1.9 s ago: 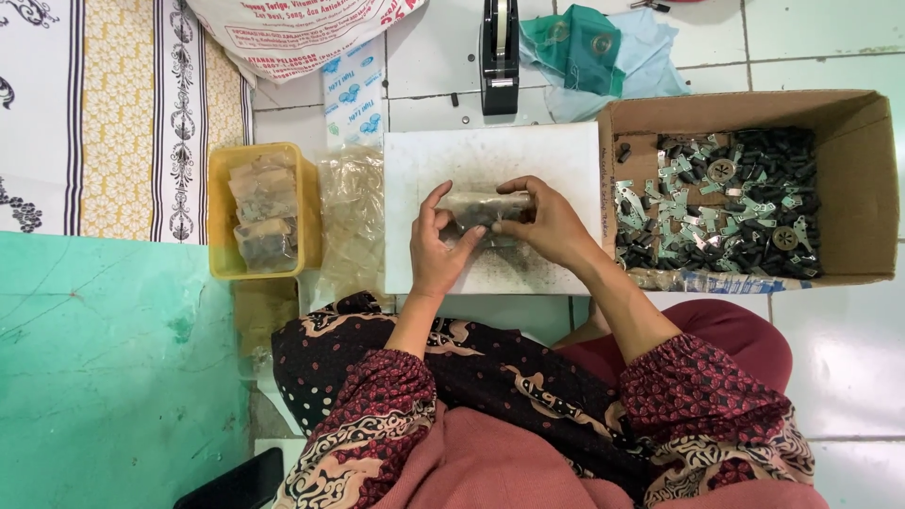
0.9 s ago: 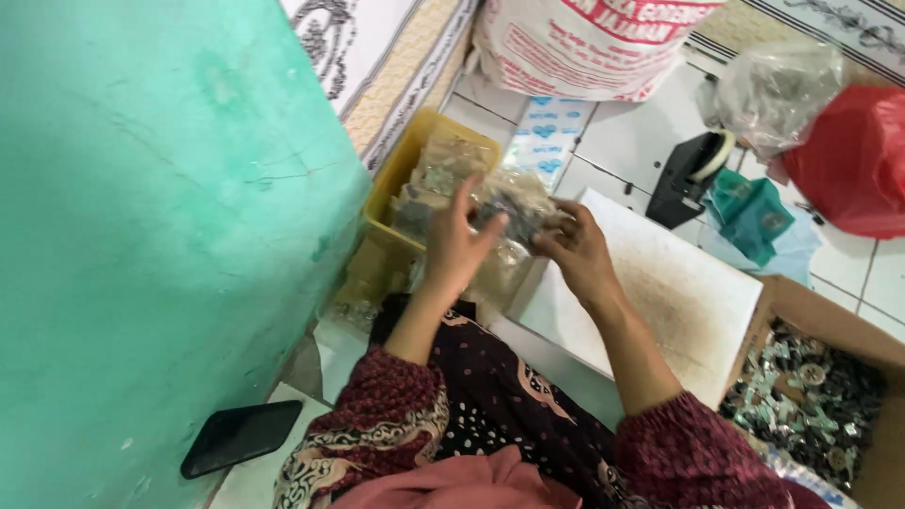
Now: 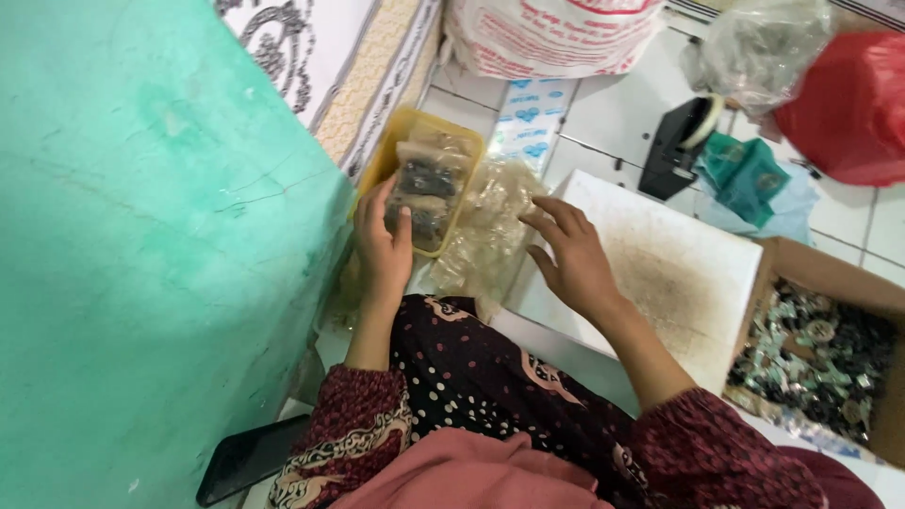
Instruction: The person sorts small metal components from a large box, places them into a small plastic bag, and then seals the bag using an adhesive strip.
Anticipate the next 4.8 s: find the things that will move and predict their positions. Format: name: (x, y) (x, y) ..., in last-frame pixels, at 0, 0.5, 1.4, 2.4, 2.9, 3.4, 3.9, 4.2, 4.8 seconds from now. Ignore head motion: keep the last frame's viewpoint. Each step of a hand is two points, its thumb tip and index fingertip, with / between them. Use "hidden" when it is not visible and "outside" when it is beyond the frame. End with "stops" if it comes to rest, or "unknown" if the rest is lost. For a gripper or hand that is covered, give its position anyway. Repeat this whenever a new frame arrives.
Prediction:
bunch of flat silver metal pieces: hidden hidden hidden (871, 354) (847, 352) (831, 346) (822, 340) (844, 342) (844, 348)
left hand: (404, 207)/(397, 175) (667, 320)/(690, 292) (828, 358)/(862, 344) (838, 348)/(841, 340) (808, 340)/(825, 321) (797, 339)/(814, 306) (791, 337)/(806, 304) (805, 335)/(811, 309) (816, 347)/(823, 314)
right hand: (529, 249)/(520, 217) (684, 367)/(680, 343) (777, 387)/(778, 384) (745, 360)/(753, 363) (779, 367)/(786, 357) (757, 381)/(764, 363) (786, 374)/(792, 362) (844, 351)/(844, 341) (757, 360)/(762, 348)

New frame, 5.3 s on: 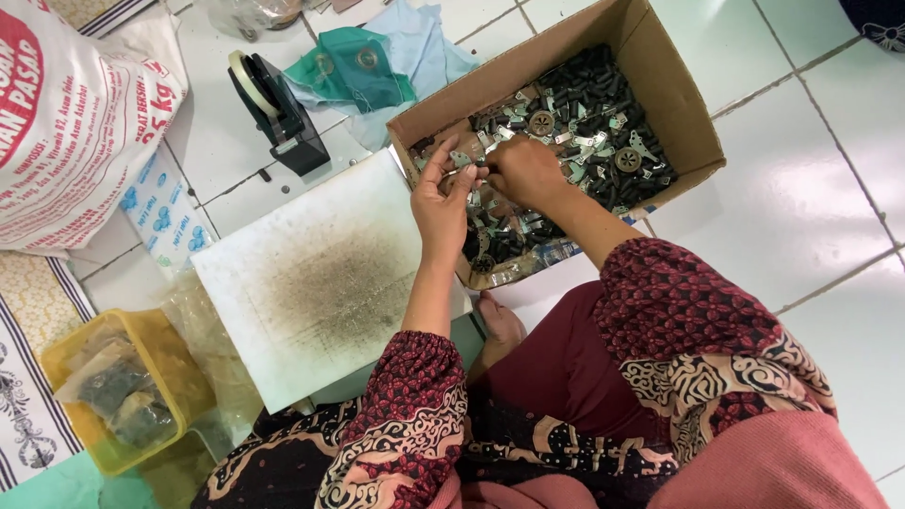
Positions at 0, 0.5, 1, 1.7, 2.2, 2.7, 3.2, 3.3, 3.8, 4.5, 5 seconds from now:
bunch of flat silver metal pieces: (465, 164) (462, 165) (461, 163) (310, 255) (314, 262) (309, 267) stops
left hand: (469, 168)/(450, 137) (469, 167)/(448, 135) (466, 167)/(448, 134) (327, 261)/(300, 244) (322, 272)/(300, 248) (421, 212)/(407, 184) (553, 221)/(563, 180) (546, 216)/(553, 177) (514, 175)/(521, 140) (549, 212)/(543, 198) (538, 273)/(537, 237)
right hand: (494, 180)/(494, 172) (501, 182)/(501, 175) (517, 167)/(514, 151) (364, 238)/(354, 220) (349, 262)/(343, 252) (475, 168)/(466, 155) (622, 147)/(619, 121) (592, 153)/(584, 136) (591, 132)/(572, 109) (587, 158)/(581, 149) (560, 186)/(564, 161)

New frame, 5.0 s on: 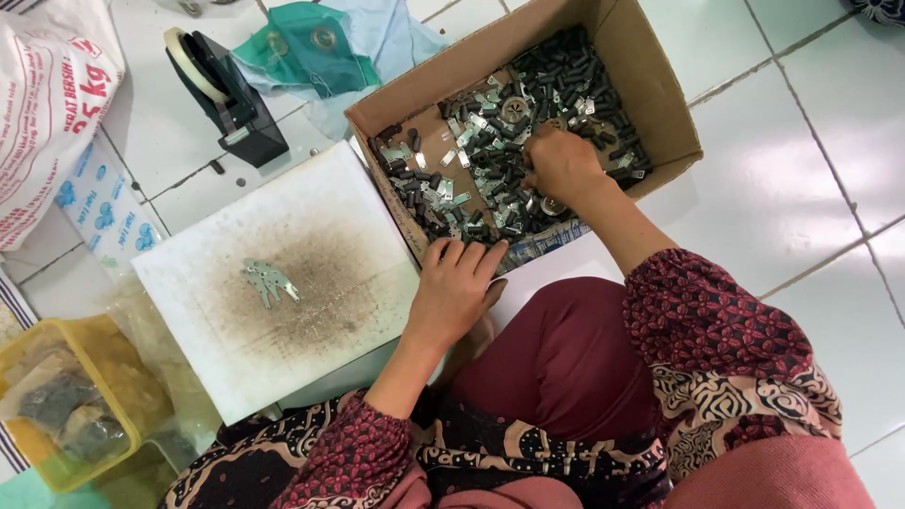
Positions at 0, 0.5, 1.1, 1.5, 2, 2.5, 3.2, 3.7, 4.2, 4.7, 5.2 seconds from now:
bunch of flat silver metal pieces: hidden hidden (431, 147) (435, 136) (430, 145) (407, 140) (432, 141) (446, 144) (414, 139) (417, 137) (423, 137)
left hand: (507, 276)/(505, 241) (488, 216)/(475, 188) (428, 158)/(438, 136) (434, 154)/(432, 130) (427, 149)/(437, 133) (409, 151)/(411, 122) (429, 153)/(433, 128) (447, 156)/(444, 128) (416, 145)/(407, 115) (424, 145)/(410, 112) (437, 147)/(421, 111)
right hand: (532, 184)/(535, 158) (517, 172)/(513, 166) (461, 141)/(449, 133) (452, 135)/(439, 114) (465, 148)/(455, 142) (463, 250)/(453, 225) (490, 145)/(481, 139) (467, 153)/(451, 136) (456, 178)/(461, 177) (457, 169)/(460, 165) (495, 140)/(487, 132)

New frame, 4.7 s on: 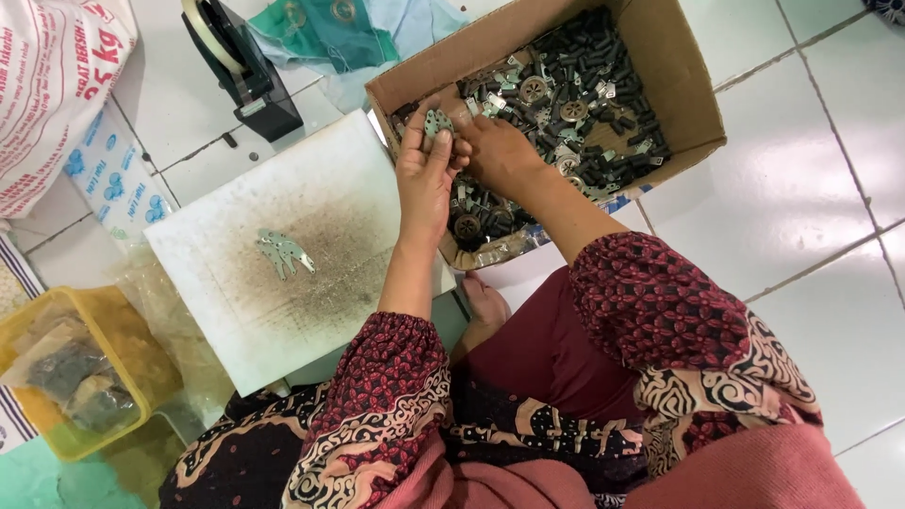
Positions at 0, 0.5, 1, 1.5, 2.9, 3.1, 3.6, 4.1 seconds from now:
bunch of flat silver metal pieces: (438, 124) (444, 125) (459, 123) (424, 143) (321, 241) stops
left hand: (446, 133)/(431, 99) (458, 136)/(443, 98) (463, 138)/(458, 103) (410, 162)/(410, 136) (475, 190)/(480, 156) (542, 200)/(561, 172) (501, 171)/(495, 155) (519, 154)/(521, 118)
right hand: (471, 161)/(475, 157) (515, 131)/(508, 123) (484, 131)/(475, 110) (457, 143)/(449, 122) (527, 141)/(519, 132) (597, 152)/(589, 139) (575, 146)/(574, 125) (536, 137)/(525, 121)

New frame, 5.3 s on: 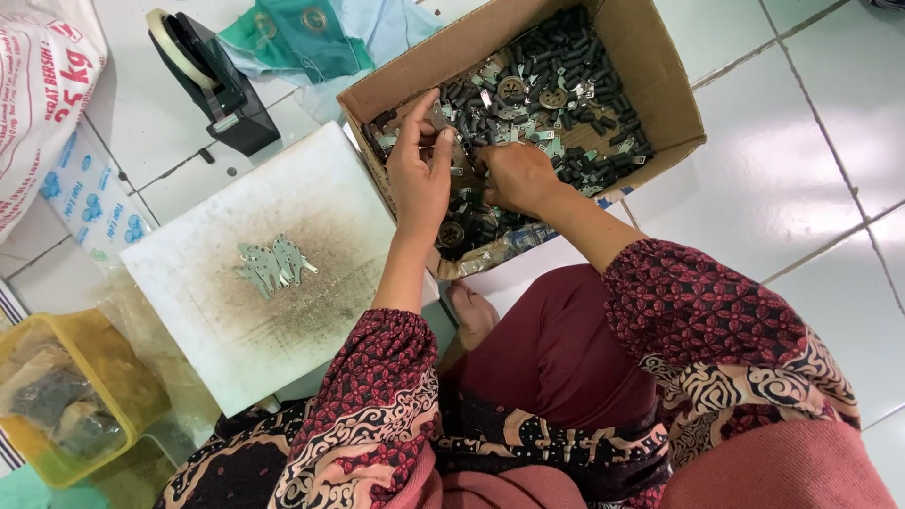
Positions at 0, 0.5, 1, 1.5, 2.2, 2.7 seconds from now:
bunch of flat silver metal pieces: (448, 136) (451, 120) (305, 219) (297, 235) (296, 249) (296, 249)
left hand: (449, 134)/(437, 94) (452, 135)/(442, 98) (314, 233)/(286, 204) (294, 233)/(278, 209) (506, 184)/(491, 125) (462, 172)/(462, 140)
right hand: (495, 198)/(489, 173) (477, 135)/(473, 115) (361, 200)/(352, 179) (351, 200)/(344, 188) (518, 123)/(507, 91) (543, 119)/(539, 120)

